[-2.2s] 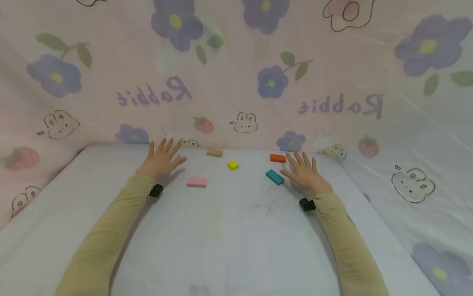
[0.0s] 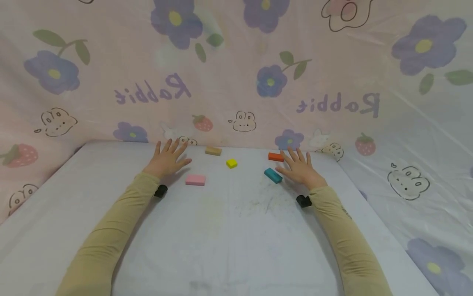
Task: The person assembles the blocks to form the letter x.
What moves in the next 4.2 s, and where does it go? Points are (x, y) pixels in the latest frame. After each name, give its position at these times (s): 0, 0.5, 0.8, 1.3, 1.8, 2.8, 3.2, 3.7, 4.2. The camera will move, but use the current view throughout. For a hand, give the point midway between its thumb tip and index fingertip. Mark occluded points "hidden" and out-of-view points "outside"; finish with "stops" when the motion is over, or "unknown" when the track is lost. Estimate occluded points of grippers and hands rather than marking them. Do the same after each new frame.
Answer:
right hand: (282, 160) (284, 157) (283, 153) (284, 147) (285, 146) (280, 159) (276, 164) (275, 168) (274, 172)

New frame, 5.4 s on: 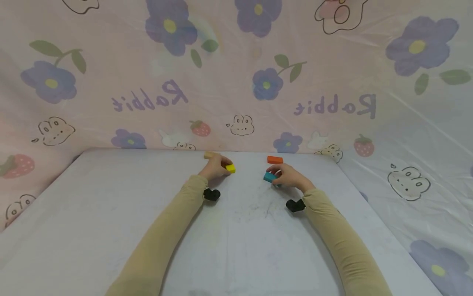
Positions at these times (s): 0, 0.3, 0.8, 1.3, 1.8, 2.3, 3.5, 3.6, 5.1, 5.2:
yellow square block: (231, 169) (231, 170) (234, 174) (239, 179) (240, 183) stops
teal rectangular block: (271, 178) (269, 176) (263, 175) (258, 181) (256, 188) (253, 188) stops
left hand: (233, 169) (233, 170) (236, 175) (241, 180) (242, 183) (242, 184) (241, 181) stops
right hand: (272, 178) (271, 175) (264, 174) (257, 181) (256, 187) (253, 188) (251, 187) (251, 187) (253, 184) (253, 184)

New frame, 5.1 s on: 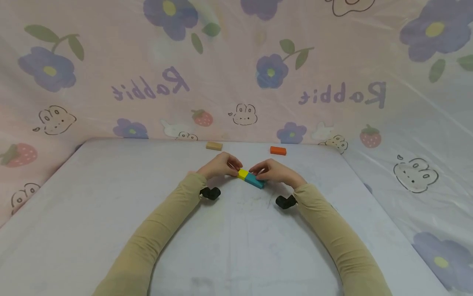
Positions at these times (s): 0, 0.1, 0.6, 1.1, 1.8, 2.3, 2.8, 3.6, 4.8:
left hand: (241, 171) (241, 172) (241, 171) (232, 160) (212, 163) (204, 169) (202, 175) (198, 177) (198, 177)

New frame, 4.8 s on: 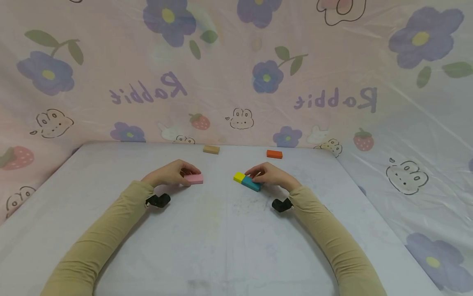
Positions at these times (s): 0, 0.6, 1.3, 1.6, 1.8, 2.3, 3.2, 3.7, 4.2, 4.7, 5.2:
pink rectangular block: (194, 178) (201, 180) (215, 181) (219, 181) (223, 182) (227, 187) (230, 186) stops
left hand: (196, 180) (204, 182) (217, 183) (222, 183) (225, 184) (230, 187) (234, 188) stops

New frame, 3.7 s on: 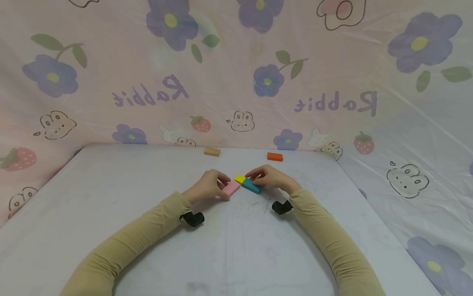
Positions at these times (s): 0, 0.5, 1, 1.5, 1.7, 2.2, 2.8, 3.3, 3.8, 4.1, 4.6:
left hand: (232, 191) (235, 191) (235, 192) (233, 192) (233, 191) (233, 190) (233, 182) stops

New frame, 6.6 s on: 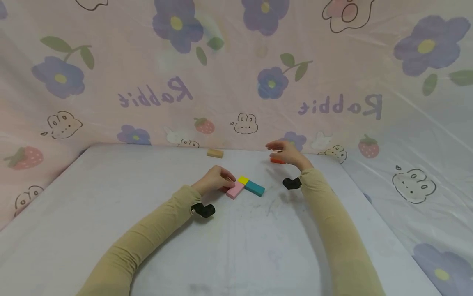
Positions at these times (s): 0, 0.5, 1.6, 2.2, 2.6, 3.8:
right hand: (270, 151) (272, 155) (279, 159) stops

